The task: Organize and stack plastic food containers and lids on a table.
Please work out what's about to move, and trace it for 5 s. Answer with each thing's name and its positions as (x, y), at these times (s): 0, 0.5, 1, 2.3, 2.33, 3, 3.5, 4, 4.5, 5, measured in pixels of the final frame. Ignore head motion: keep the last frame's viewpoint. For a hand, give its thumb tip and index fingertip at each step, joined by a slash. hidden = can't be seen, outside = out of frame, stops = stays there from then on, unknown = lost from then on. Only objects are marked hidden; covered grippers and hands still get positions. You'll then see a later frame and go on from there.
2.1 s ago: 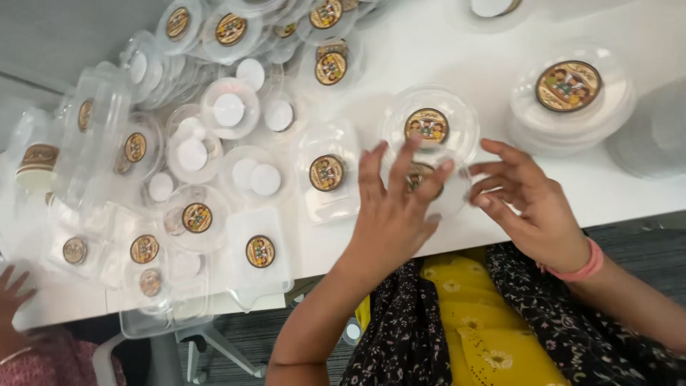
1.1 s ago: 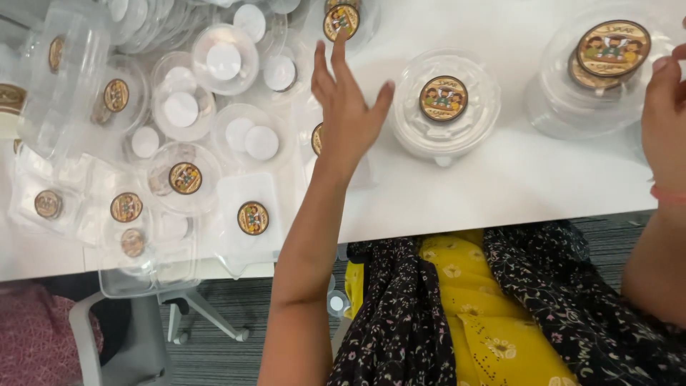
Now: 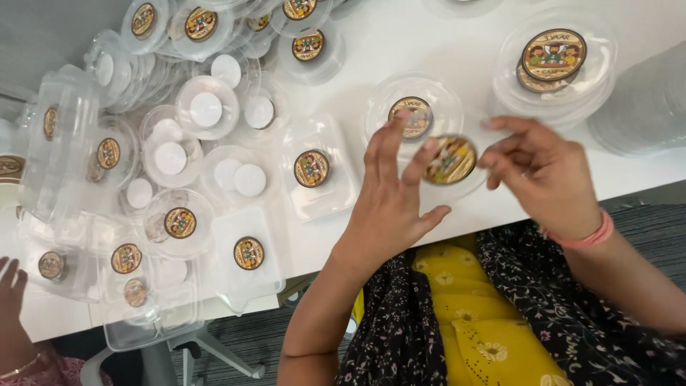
clear round lid with cartoon sticker: (449, 161) (559, 60) (545, 69) stops
clear round lid with cartoon sticker: (299, 7) (299, 7) (299, 7) (299, 7) (299, 7) (284, 104) (411, 214) (425, 210) (435, 183) (457, 191)
clear round lid with cartoon sticker: hidden hidden hidden hidden hidden hidden (414, 209) (414, 202) (381, 188) (435, 211)
clear round lid with cartoon sticker: hidden hidden hidden hidden hidden hidden (406, 208) (407, 202) (374, 189) (426, 212)
left hand: (445, 208)/(440, 147) (433, 206)/(384, 146) (343, 103)/(283, 68) (351, 87)/(310, 26) (349, 88)/(309, 27) (322, 131)/(284, 74) (428, 282)/(410, 158) (445, 265)/(409, 154) (404, 221)/(371, 155) (470, 272)/(411, 163)
right hand: (489, 158)/(485, 126) (611, 72)/(640, 29) (547, 126)/(564, 104) (453, 220)/(443, 207) (453, 220)/(443, 206) (452, 214)/(443, 202) (431, 266)/(431, 178) (433, 263)/(433, 187) (444, 230)/(456, 162) (446, 241)/(453, 152)

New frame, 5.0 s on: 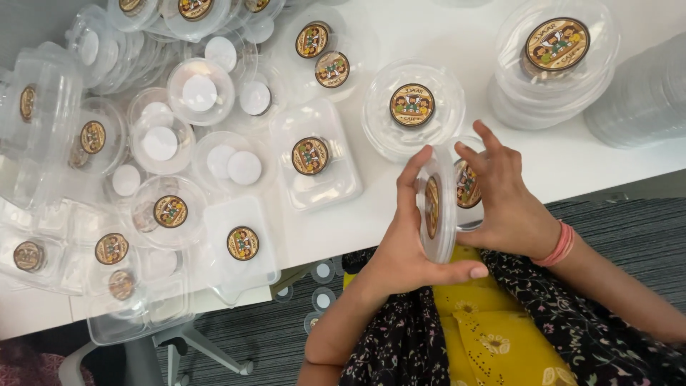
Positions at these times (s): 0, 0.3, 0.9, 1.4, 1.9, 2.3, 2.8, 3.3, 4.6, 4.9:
clear round lid with cartoon sticker: (466, 183) (494, 161) (537, 52) (534, 49) (534, 49) (534, 49) (534, 49) hidden hidden hidden
clear round lid with cartoon sticker: (442, 204) (406, 198) (413, 200) (436, 185) (452, 181) (451, 196) (451, 196) (524, 39) hidden hidden
clear round lid with cartoon sticker: (433, 205) (400, 198) (407, 201) (427, 185) (398, 178) (379, 173) (390, 177) (383, 186) (524, 45) hidden
tall stack of clear round lids: (551, 68) (551, 68) (551, 68) (551, 68) (551, 68) (551, 68) (551, 68) (551, 68) (525, 72) (537, 75)
left hand: (479, 267)/(416, 153) (448, 265)/(396, 154) (451, 253)/(396, 152) (459, 240)/(423, 137) (393, 209)/(402, 138) (396, 209)/(377, 139) (403, 201)/(383, 145) (416, 210)/(370, 144) (552, 130)/(461, 70) (546, 139)/(464, 71)
right hand: (450, 234)/(459, 142) (463, 215)/(475, 122) (515, 124)/(533, 16) (435, 241)/(414, 155) (447, 243)/(462, 154) (450, 242)/(448, 175) (445, 237)/(419, 167) (503, 97)/outside (544, 9)/outside (549, 32)/(535, 19)

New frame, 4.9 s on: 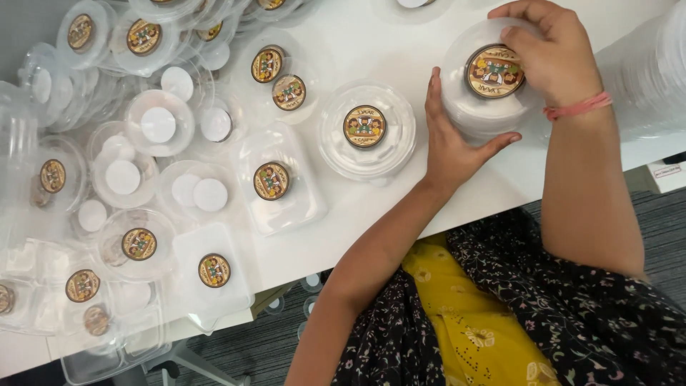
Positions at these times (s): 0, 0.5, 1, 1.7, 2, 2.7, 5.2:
tall stack of clear round lids: (495, 80) (495, 93) (488, 96) (485, 96) (483, 98) (492, 84) hidden
left hand: (515, 140)/(430, 79) (513, 148)/(442, 80) (510, 147)/(435, 76) (506, 146)/(456, 98) (501, 151)/(451, 90) (502, 140)/(450, 86) (140, 193)/(137, 181)
right hand: (507, 37)/(494, 25) (523, 55)/(508, 34) (511, 56)/(498, 38) (517, 63)/(516, 37) (529, 83)/(514, 46) (580, 87)/(524, 49) (565, 127)/(559, 128)

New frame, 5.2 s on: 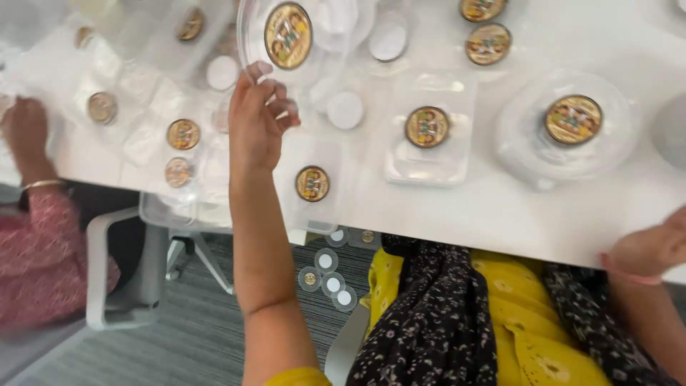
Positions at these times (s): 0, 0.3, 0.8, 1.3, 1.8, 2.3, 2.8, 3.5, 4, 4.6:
stack of clear tabbed lids: (566, 127) (566, 127) (566, 127) (566, 127) (566, 127) (566, 127) (582, 134) (623, 137) (616, 136) (609, 137)
clear tabbed lid with cartoon sticker: (288, 35) (542, 103) (542, 119) (537, 124) (538, 119) (543, 120) (540, 116) hidden hidden hidden
left hand: (268, 84)/(269, 70) (477, 121)/(481, 84) (496, 126)/(486, 80) (488, 118)/(497, 81) (487, 122)/(496, 76) (489, 125)/(496, 91) (504, 132)/(506, 106) (529, 183)/(520, 111) (538, 184)/(526, 113) (527, 183)/(526, 115)
right hand: (677, 226)/(666, 224) (607, 193)/(635, 163) (555, 180)/(561, 169) (547, 184)/(549, 174) (543, 182)/(540, 158) (525, 179)/(531, 157) (519, 181)/(541, 147) (536, 184)/(598, 126) stops

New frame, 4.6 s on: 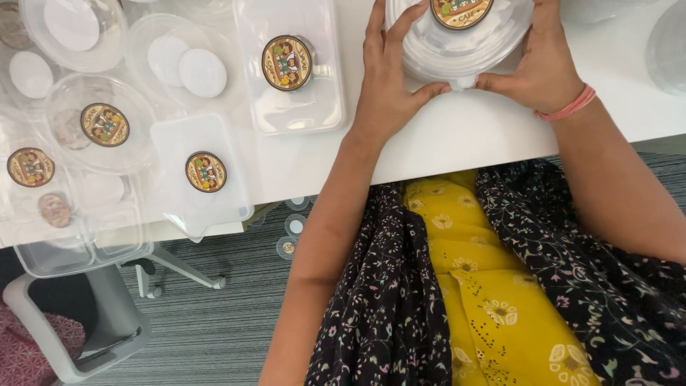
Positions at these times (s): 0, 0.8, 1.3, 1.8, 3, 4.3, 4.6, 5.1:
stack of clear tabbed lids: (460, 24) (454, 25) (451, 26) (450, 25) (452, 27) (450, 24) (447, 30) (443, 31)
left hand: (452, 91)/(419, 10) (457, 92)/(412, 11) (458, 95)/(408, 9) (453, 96)/(406, 9) (447, 96)/(404, 9) (449, 97)/(392, 5) (442, 95)/(375, 6) (441, 93)/(375, 7)
right hand: (464, 89)/outside (470, 90)/outside (471, 90)/outside (472, 89)/(493, 3) (475, 87)/outside (469, 87)/outside (450, 101)/(469, 33) (461, 79)/(463, 52)

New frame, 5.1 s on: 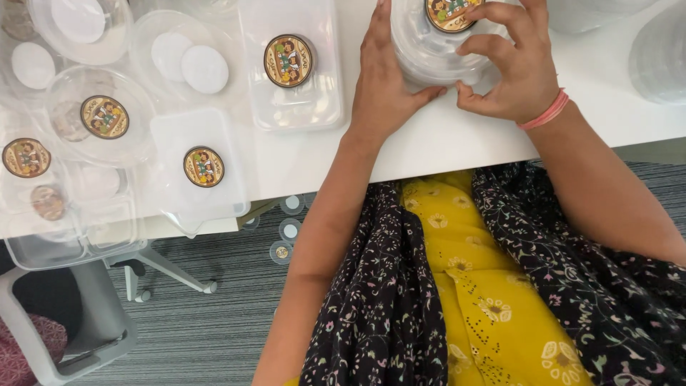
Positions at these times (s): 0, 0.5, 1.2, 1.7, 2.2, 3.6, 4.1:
stack of clear tabbed lids: (450, 28) (443, 21) (459, 22) (483, 45) (480, 71) (481, 76) (476, 78)
left hand: (444, 93)/(384, 4) (448, 75)/(363, 5) (395, 49)/(377, 21) (426, 57)/(426, 16) (438, 83)/(399, 17) (477, 116)/(464, 13) (476, 110)/outside
right hand: (464, 79)/(468, 51) (477, 60)/(488, 22) (480, 66)/(496, 20) (479, 97)/(510, 17) (465, 102)/(504, 24) (474, 105)/(489, 14) (472, 99)/(488, 13)

